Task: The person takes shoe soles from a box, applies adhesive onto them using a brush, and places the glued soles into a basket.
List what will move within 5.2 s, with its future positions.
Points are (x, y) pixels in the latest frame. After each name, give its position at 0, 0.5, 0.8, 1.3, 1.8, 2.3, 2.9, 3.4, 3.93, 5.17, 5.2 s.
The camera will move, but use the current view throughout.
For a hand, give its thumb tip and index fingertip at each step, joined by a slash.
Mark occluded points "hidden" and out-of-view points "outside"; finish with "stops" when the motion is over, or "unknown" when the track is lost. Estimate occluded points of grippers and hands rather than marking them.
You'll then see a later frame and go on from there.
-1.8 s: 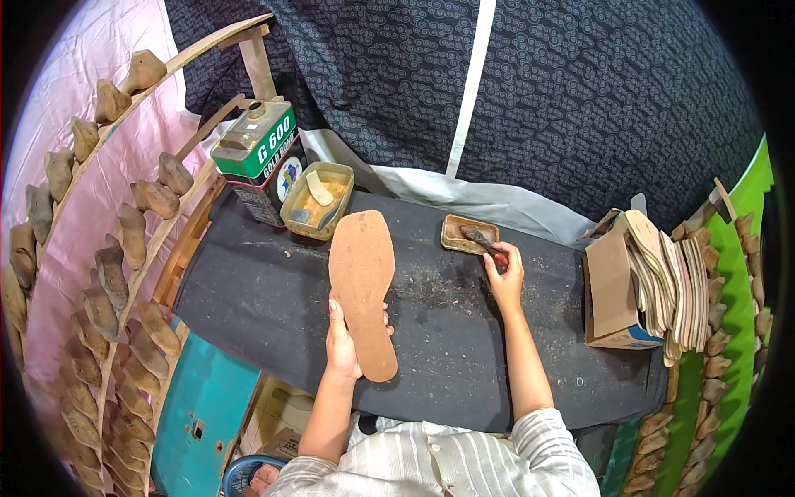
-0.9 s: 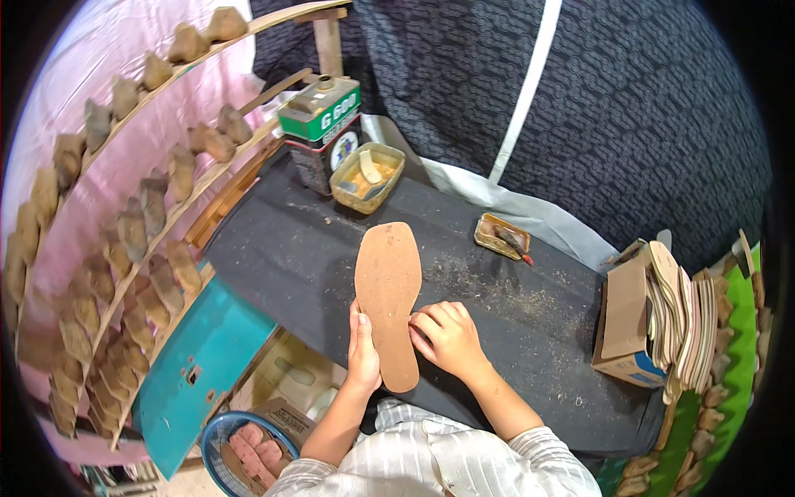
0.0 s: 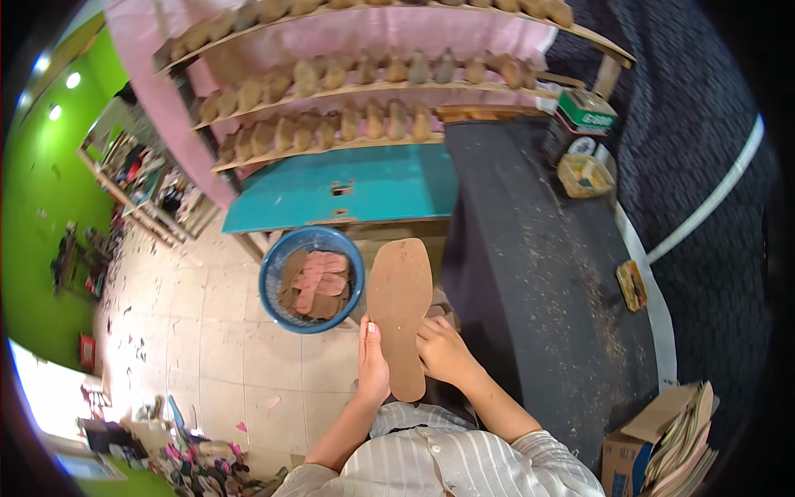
plain brown shoe sole: (400, 316) (281, 314) (251, 287) (294, 266) (340, 285) (345, 289) (333, 283) (333, 283) (333, 283) hidden hidden
left hand: (367, 323)/(380, 306) (258, 325)/(271, 309) (232, 294)/(247, 284) (279, 273)/(283, 265) (332, 294)/(330, 289) (337, 298)/(333, 293) (290, 282)/(292, 284) (310, 302)/(310, 301) (429, 330)/(424, 329) (594, 401)/(588, 403) (593, 407)/(587, 408)
right hand: (411, 354)/(407, 338) (303, 338)/(297, 330) (260, 305)/(262, 304) (297, 281)/(300, 282) (343, 294)/(345, 297) (347, 298)/(351, 300) (315, 283)/(321, 285) (331, 323)/(337, 326) (464, 381)/(471, 380) outside outside

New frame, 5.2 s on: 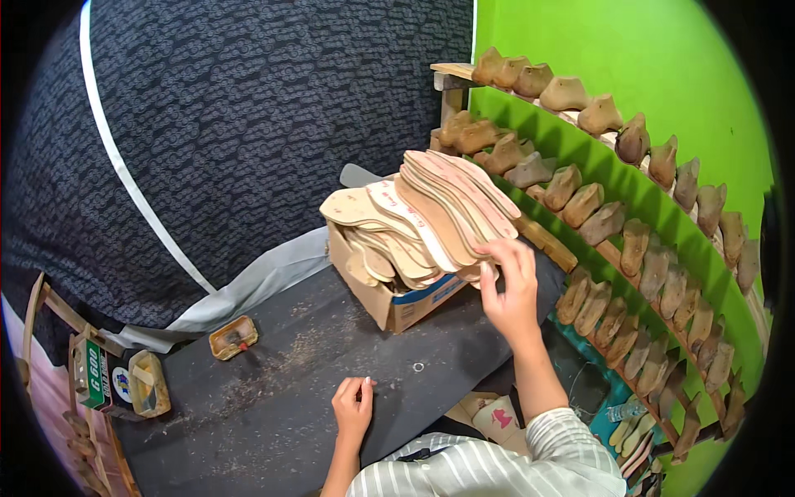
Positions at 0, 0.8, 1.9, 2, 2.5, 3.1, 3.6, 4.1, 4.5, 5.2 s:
glue brush with red handle: (238, 342) (238, 342) (238, 342) (238, 342) (238, 342) (244, 337) (228, 349) (193, 428) (180, 415) (193, 441)
pink shoe sole with red lettering: hidden (467, 192) (328, 314) (301, 350) (214, 428) (221, 441) (219, 439) (227, 432) (226, 434) (220, 429)
left hand: (366, 380)/(369, 383) (392, 364)/(396, 368) (317, 378)/(318, 351) (277, 391)/(285, 353) (200, 444)/(225, 413) (199, 445)/(228, 428) (198, 445)/(229, 426) (206, 440)/(233, 421) (207, 445)/(238, 429) (201, 437)/(221, 417)
right hand: (483, 272)/(483, 252) (486, 226)/(484, 204) (389, 364)/(377, 341) (360, 391)/(345, 372) (272, 446)/(254, 430) (256, 341)/(248, 332) (250, 357)/(233, 350) (222, 454)/(207, 438) (207, 444)/(195, 426) (224, 466)/(210, 455)

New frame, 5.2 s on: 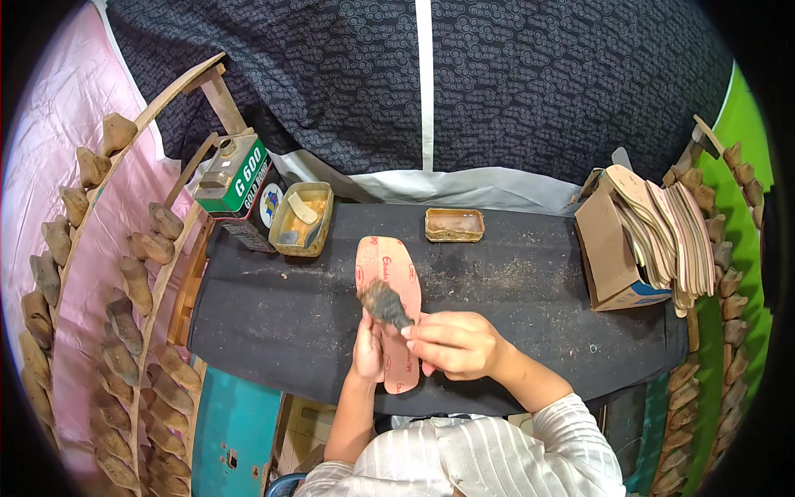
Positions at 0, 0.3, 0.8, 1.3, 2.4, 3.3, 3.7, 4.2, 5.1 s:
glue brush with red handle: (397, 318) (398, 312) (402, 315) (396, 332) (408, 348) (407, 358) (411, 346) (469, 298) (475, 223)
pink shoe sole with red lettering: (393, 311) (396, 309) (379, 301) (358, 295) (327, 280) (315, 281) (323, 280) (327, 287) (372, 300)
left hand: (360, 309)/(402, 298) (360, 309)/(405, 301) (348, 299)/(396, 286) (337, 299)/(387, 285) (291, 298)/(336, 260) (278, 300)/(326, 260) (285, 296)/(325, 258) (288, 302)/(337, 266) (332, 302)/(395, 289)
right hand: (418, 362)/(417, 344) (418, 360)/(417, 340) (425, 359)/(421, 344) (416, 376)/(413, 360) (426, 385)/(423, 369) (427, 391)/(425, 377) (435, 377)/(430, 365) (501, 320)/(490, 305) (489, 230)/(483, 219)

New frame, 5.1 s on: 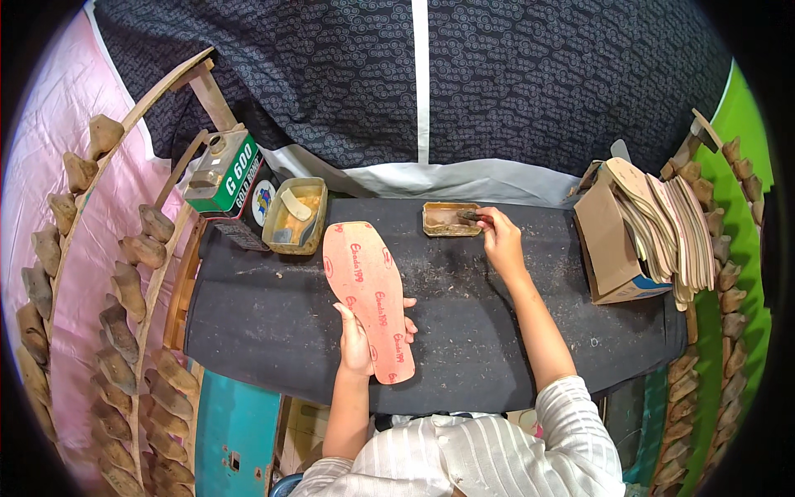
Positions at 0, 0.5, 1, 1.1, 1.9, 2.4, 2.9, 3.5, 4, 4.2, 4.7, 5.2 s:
glue brush with red handle: (475, 217) (448, 234) (400, 291) (400, 309) (412, 362) (477, 227) (473, 216) (455, 231) (409, 282) (407, 269) (411, 313) (410, 313)
pink shoe sole with red lettering: (370, 299) (380, 300) (371, 299) (365, 296) (318, 283) (341, 291) (357, 298) (367, 299) (359, 302) (364, 303) (354, 298) (346, 294)
left hand: (330, 302)/(394, 287) (341, 302)/(404, 288) (332, 303)/(391, 287) (326, 299)/(380, 277) (279, 294)/(325, 256) (301, 302)/(358, 273) (314, 305)/(372, 275) (328, 307)/(389, 288) (320, 308)/(380, 290) (324, 309)/(383, 291) (304, 310)/(360, 280) (300, 306)/(347, 273)
right hand: (488, 224)/(482, 212) (467, 268)/(469, 250) (414, 334)/(414, 311) (415, 349)/(414, 329) (435, 380)/(430, 372) (501, 244)/(490, 229) (487, 223)/(482, 212) (475, 262)/(478, 246) (424, 314)/(424, 296) (426, 312)/(428, 288) (434, 338)/(426, 325) (425, 340)/(422, 326)

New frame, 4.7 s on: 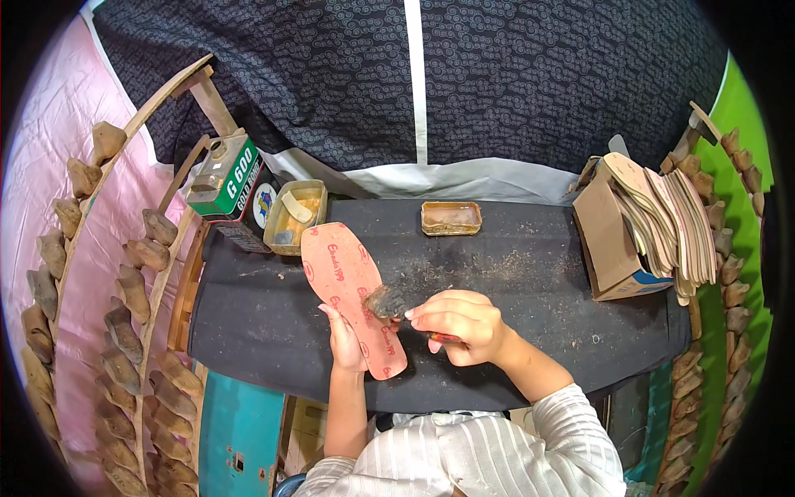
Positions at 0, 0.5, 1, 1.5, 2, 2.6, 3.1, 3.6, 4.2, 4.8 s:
glue brush with red handle: (406, 311) (405, 311) (397, 298) (392, 310) (407, 325) (414, 333) (418, 338) (421, 345) (422, 339) (422, 336)
pink shoe sole with red lettering: (353, 297) (345, 293) (342, 294) (336, 293) (328, 298) (321, 298) (322, 299) (314, 294) stops
left hand: (303, 310)/(358, 279) (299, 305)/(345, 273) (303, 303)/(337, 270) (296, 304)/(328, 269) (291, 307)/(323, 273) (288, 309)/(316, 274) (286, 309)/(312, 274) (281, 310)/(304, 272) (273, 313)/(298, 274) (272, 315)/(296, 274)
right hand: (429, 336)/(420, 322) (420, 337)/(416, 323) (413, 332)/(412, 315) (417, 346)/(413, 329) (431, 346)/(423, 336) (440, 349)/(434, 343) (441, 358)/(437, 351) (445, 366)/(437, 359) (443, 362)/(437, 354) (447, 352)/(439, 344)

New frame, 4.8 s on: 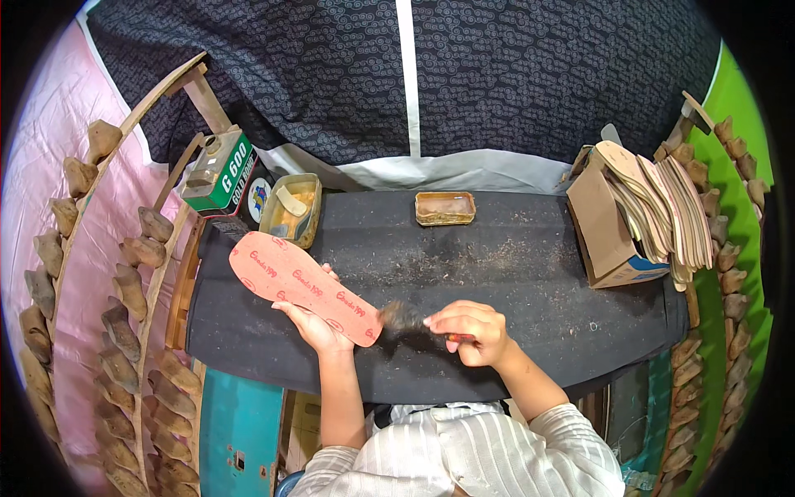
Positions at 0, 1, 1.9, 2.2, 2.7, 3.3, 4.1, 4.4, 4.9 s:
glue brush with red handle: (419, 323) (419, 340) (419, 325) (461, 242) (452, 206) (455, 214) stops
pink shoe sole with red lettering: (306, 287) (306, 289) (306, 287) (316, 290) (327, 297) (340, 293) (374, 325) (403, 360) (401, 469)
left hand: (270, 307)/(293, 266) (271, 309)/(291, 268) (272, 309)/(294, 268) (278, 304)/(302, 268) (291, 306)/(314, 273) (302, 302)/(334, 270) (345, 336)/(356, 313) (396, 391)/(374, 370) outside/(412, 487)
right hand: (444, 339)/(436, 331) (442, 357)/(433, 348) (446, 339)/(438, 330) (479, 257)/(473, 244) (462, 212)/(461, 205) (475, 224)/(480, 206) (406, 320)/(400, 314) (432, 353)/(426, 348) (425, 459)/(418, 455)

